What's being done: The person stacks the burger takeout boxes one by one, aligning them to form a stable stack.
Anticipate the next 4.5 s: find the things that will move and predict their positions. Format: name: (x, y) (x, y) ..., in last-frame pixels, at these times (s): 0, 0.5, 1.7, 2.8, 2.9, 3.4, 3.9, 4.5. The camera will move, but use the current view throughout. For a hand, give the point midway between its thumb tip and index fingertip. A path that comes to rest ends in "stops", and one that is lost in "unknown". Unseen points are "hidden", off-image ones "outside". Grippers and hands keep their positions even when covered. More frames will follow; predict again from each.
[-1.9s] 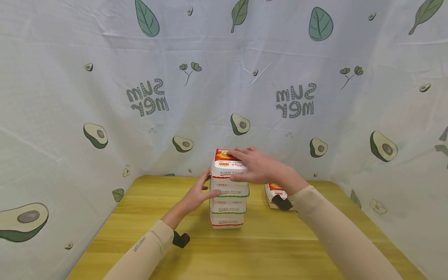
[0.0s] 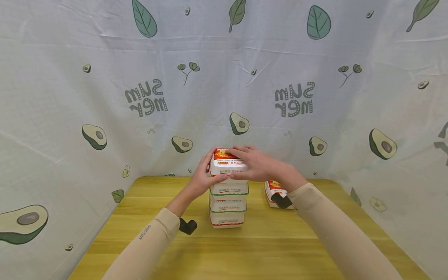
right hand: (235, 164) (252, 150) (284, 178) (285, 188) (286, 188) (286, 191) (288, 194) (289, 195)

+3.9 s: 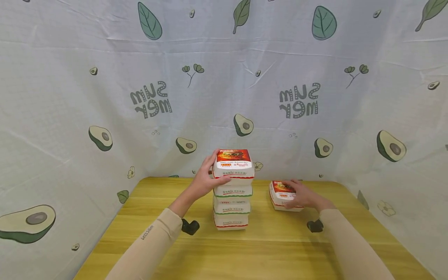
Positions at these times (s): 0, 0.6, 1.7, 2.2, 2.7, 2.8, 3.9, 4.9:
white burger box with red printed lid: (286, 196) (288, 197) (289, 186) (287, 180) (284, 177) (284, 176) (276, 160) (268, 146)
right hand: (293, 197) (294, 197) (295, 187) (295, 182) (295, 177) (295, 175) (287, 160) (279, 146)

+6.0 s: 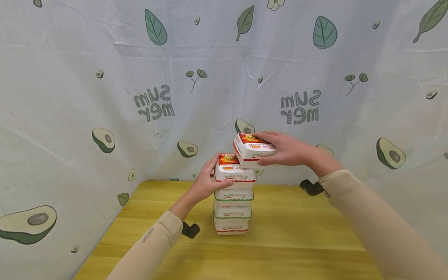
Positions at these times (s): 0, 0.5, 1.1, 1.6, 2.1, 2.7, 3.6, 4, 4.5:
white burger box with red printed lid: (254, 150) (249, 149) (244, 150) (241, 150) stops
right hand: (263, 149) (258, 148) (252, 148) (248, 148) (244, 147) (242, 146) (243, 147) stops

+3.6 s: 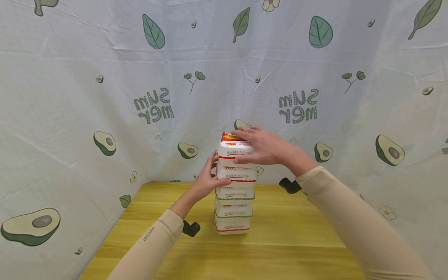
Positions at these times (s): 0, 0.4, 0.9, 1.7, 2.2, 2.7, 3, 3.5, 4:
left hand: (233, 163) (232, 164) (232, 164) (228, 166) (229, 167) (229, 169) (230, 169) (230, 170) (225, 175)
right hand: (241, 147) (242, 148) (243, 149) (254, 148) (254, 150) (256, 152) (255, 152) (255, 152) (266, 154)

